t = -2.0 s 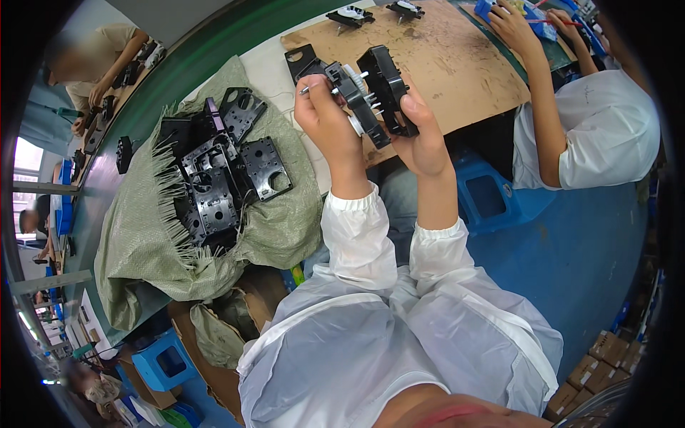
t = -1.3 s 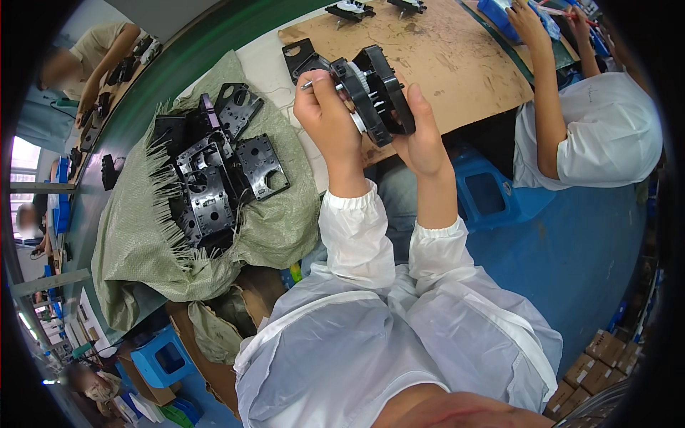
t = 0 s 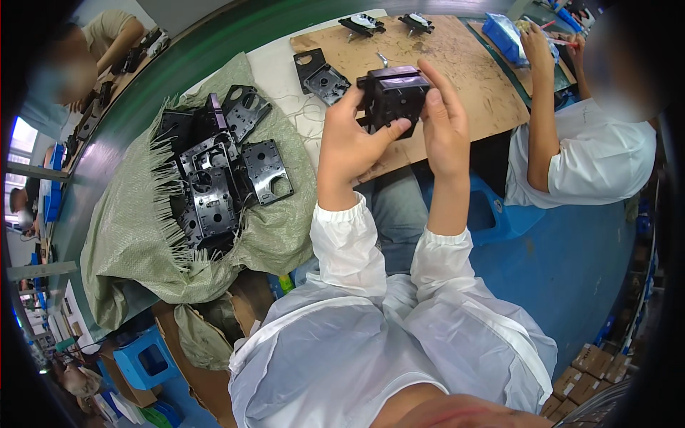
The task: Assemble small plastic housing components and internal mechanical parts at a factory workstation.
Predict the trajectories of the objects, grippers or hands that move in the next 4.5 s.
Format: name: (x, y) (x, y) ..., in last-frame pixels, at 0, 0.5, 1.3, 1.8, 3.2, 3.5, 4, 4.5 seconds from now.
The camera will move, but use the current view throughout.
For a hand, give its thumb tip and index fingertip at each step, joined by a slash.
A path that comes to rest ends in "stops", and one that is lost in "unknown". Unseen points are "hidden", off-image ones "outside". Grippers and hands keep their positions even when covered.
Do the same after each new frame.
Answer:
black gear mechanism with metal crank: (385, 88) (299, 80) (275, 26) (233, 28) stops
black plastic housing cover: (399, 103) (288, 86) (271, 22) (230, 41) stops
black gear mechanism with metal crank: (362, 25) (362, 25) (362, 25) (362, 25) (387, 79) (358, 105) (377, 111) (373, 111)
black plastic housing cover: (326, 83) (326, 83) (317, 87) (378, 65) (451, 95) (424, 95) (409, 102) (404, 102)
left hand: (407, 123)/(386, 88) (406, 126)/(388, 93) (352, 88)/(328, 79) (403, 95)/(384, 80) (349, 72)/(351, 73) (321, 80)/(331, 79) (337, 75)/(349, 78) (332, 76)/(344, 79)
right hand: (433, 91)/(425, 64) (430, 82)/(404, 67) outside (398, 62)/(383, 57) (463, 101)/(442, 72) (434, 101)/(414, 66) (415, 107)/(398, 71) (408, 105)/(392, 72)

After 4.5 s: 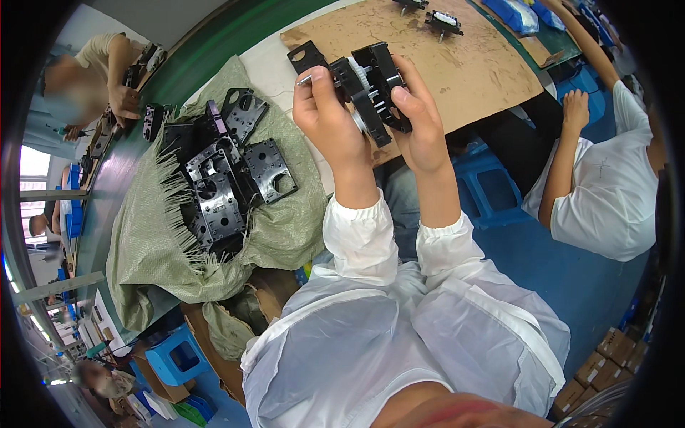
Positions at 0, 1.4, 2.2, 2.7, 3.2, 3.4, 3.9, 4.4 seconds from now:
black gear mechanism with metal crank: (361, 100) (355, 98) (384, 77) (355, 72) (292, 5) (292, 6) (248, 23) (248, 23)
black plastic housing cover: (386, 87) (368, 92) (396, 86) (361, 78) (288, 3) (289, 2) (244, 20) (244, 20)
black plastic housing cover: (307, 58) (307, 58) (307, 58) (307, 58) (307, 58) (307, 58) (327, 41) (526, 54)
left hand: (315, 70)/(329, 70) (329, 68)/(338, 71) (412, 114)/(393, 81) (400, 103)/(375, 75) (351, 77)/(345, 67) (351, 86)/(327, 71) (369, 78)/(366, 71) (431, 38)/(433, 42)
right hand: (397, 88)/(380, 55) (395, 82)/(368, 64) (450, 77)/(427, 52) (424, 56)/(406, 45) outside outside (335, 45)/(339, 24) (543, 80)/(529, 40)

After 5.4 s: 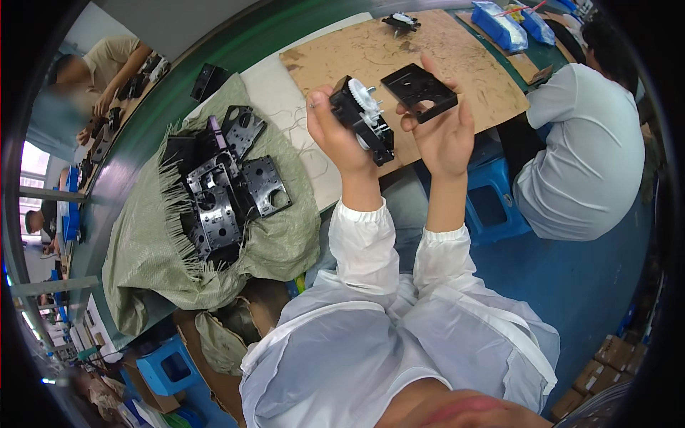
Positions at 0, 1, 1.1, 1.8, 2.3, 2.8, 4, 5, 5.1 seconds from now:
black gear mechanism with metal crank: (362, 118) (358, 127) (362, 127) (362, 129) (364, 128) (366, 129) (362, 127) (349, 105) (323, 85)
black plastic housing cover: (418, 92) (391, 117) (388, 120) (376, 127) (373, 128) (377, 127) (365, 137) (354, 110) (323, 91)
left hand: (314, 93)/(335, 93) (314, 95)/(338, 100) (318, 95)/(341, 101) (326, 95)/(345, 107) (332, 95)/(351, 106) (343, 92)/(359, 104) (404, 142)/(390, 101) (394, 130)/(377, 98) (369, 107)/(345, 87)
right hand: (475, 104)/(446, 73) (423, 117)/(421, 65) (415, 121)/(416, 67) (405, 113)/(391, 76) (413, 107)/(387, 78) (413, 105)/(386, 80) (431, 106)/(409, 93) (442, 86)/(419, 77) (427, 57)/(406, 52)

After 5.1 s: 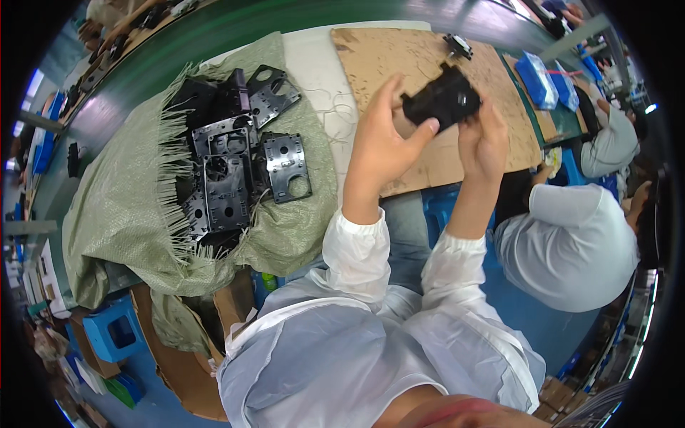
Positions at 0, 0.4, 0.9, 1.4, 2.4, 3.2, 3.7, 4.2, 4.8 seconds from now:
black gear mechanism with metal crank: (440, 96) (367, 6) (271, 19) stops
black plastic housing cover: (445, 105) (364, 3) (268, 14) stops
black gear mechanism with metal crank: (458, 46) (458, 46) (458, 46) (458, 46) (458, 46) (438, 52) (442, 107) (428, 106) (434, 113)
black plastic housing cover: (286, 167) (286, 167) (286, 167) (296, 151) (453, 65) (438, 39) (478, 87) (472, 110) (471, 114)
left hand: (427, 122)/(406, 91) (400, 98)/(398, 93) (399, 111)/(398, 111) (451, 185)/(454, 175) (402, 107)/(395, 107) (405, 106)/(400, 103) (443, 133)/(424, 82) (437, 114)/(421, 99) (444, 117)/(428, 104)
right hand: (490, 96)/(469, 81) outside (318, 50)/(313, 37) (295, 148)/(291, 113) (443, 83)/(439, 51) (451, 70)/(420, 34) (460, 131)/(444, 51) (482, 65)/(451, 45) (477, 68)/(444, 56)

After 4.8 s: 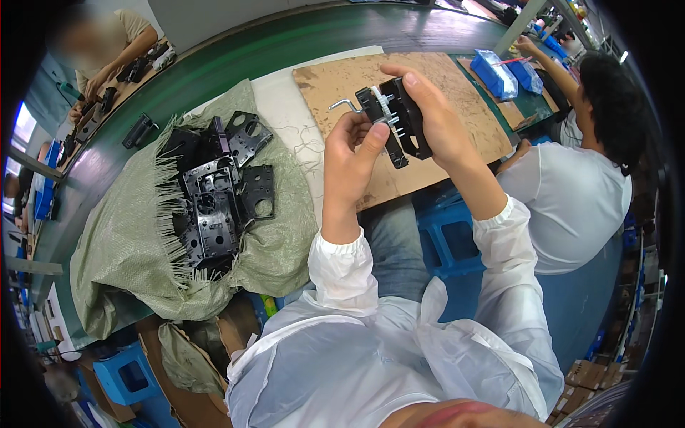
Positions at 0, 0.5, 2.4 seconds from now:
black gear mechanism with metal crank: (383, 125) (385, 123) (360, 119)
black plastic housing cover: (408, 117) (407, 115) (375, 116)
left hand: (387, 126)/(377, 119) (390, 123)/(378, 116) (396, 137)/(380, 124)
right hand: (408, 75)/(382, 73) (408, 73)/(379, 72) (397, 75)/(367, 70)

